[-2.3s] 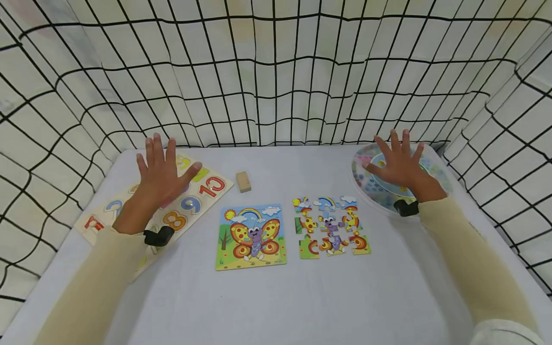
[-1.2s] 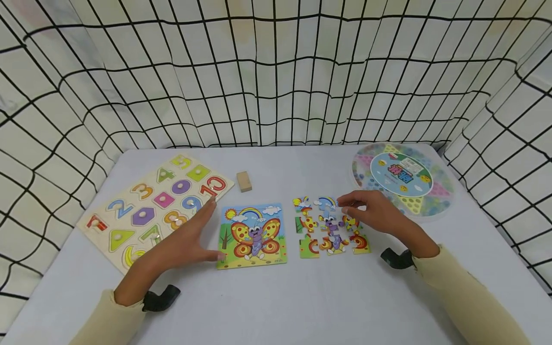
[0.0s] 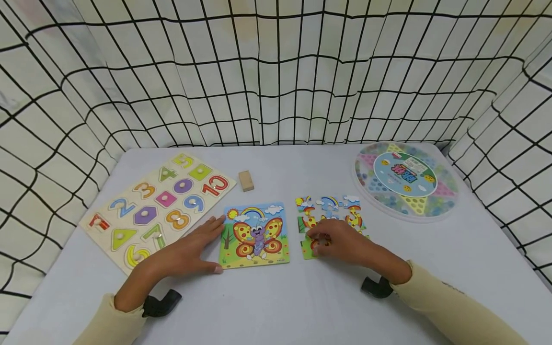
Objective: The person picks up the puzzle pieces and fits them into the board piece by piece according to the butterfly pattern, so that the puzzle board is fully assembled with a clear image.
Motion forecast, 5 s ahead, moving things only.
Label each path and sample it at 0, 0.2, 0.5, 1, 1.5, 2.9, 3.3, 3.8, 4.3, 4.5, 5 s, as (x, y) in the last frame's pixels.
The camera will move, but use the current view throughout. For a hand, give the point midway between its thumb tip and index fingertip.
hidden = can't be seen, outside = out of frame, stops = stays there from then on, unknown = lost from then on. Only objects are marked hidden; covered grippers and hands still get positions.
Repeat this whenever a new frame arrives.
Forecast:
green corner puzzle piece with orange left lower wing: (310, 249) (311, 250) (311, 249) (312, 252) (297, 246) (242, 249) (238, 250) stops
right hand: (299, 243) (298, 244) (299, 244) (300, 242) (288, 234) (231, 236) (228, 239) (226, 240) (225, 240) (224, 242) (228, 236)

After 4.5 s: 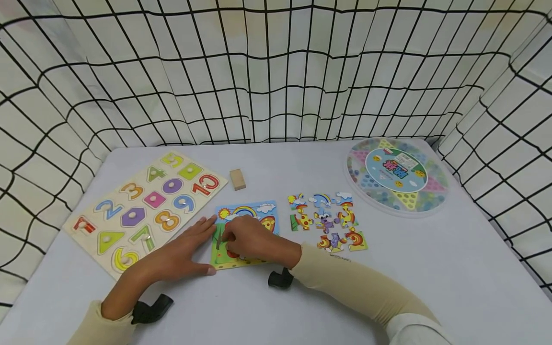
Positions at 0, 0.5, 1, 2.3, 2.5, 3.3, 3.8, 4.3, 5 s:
right hand: (215, 243) (220, 236) (238, 227) (295, 223) (302, 225) (323, 233) (321, 239) stops

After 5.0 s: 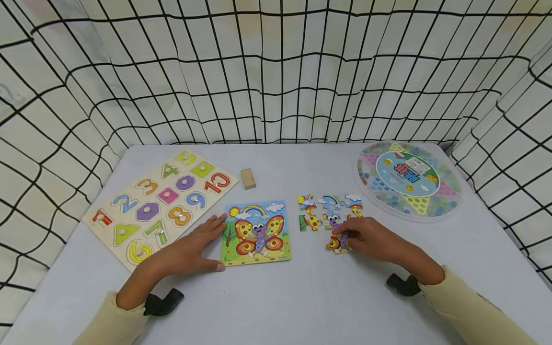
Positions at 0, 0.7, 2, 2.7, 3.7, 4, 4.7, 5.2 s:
puzzle piece with purple butterfly body and feet: (341, 243) (334, 233) (285, 234) (266, 240) (257, 246) (256, 248) stops
right hand: (328, 239) (324, 226) (278, 229) (257, 233) (245, 237) (244, 240) (243, 244) (243, 244)

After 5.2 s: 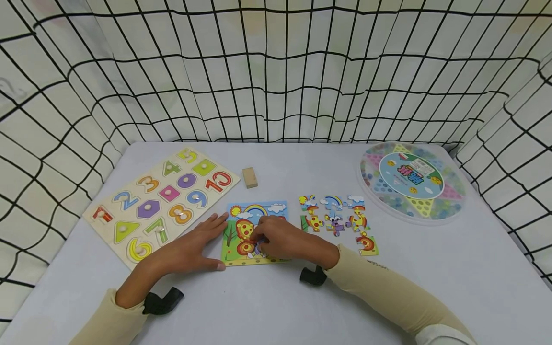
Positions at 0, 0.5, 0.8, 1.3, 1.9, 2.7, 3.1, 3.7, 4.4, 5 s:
right hand: (244, 244) (244, 241) (253, 230) (280, 222) (298, 227) (331, 232) (350, 237) (356, 237) (355, 241) (354, 235)

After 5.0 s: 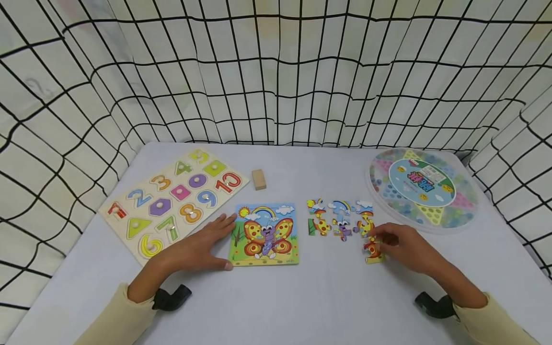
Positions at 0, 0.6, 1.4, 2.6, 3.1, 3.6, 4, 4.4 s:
corner puzzle piece with orange right lower wing: (373, 251) (355, 251) (331, 248) (307, 244) (297, 245) (286, 243) (282, 246) (281, 248)
right hand: (361, 240) (344, 241) (322, 239) (298, 233) (288, 234) (278, 233) (272, 235) (270, 237)

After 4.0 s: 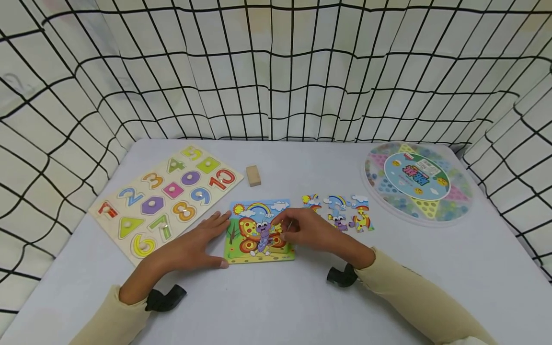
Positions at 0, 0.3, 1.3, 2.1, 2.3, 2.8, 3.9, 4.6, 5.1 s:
right hand: (267, 231) (265, 234) (265, 234) (267, 234) (266, 235) (265, 241) (281, 218) (302, 221) (299, 224)

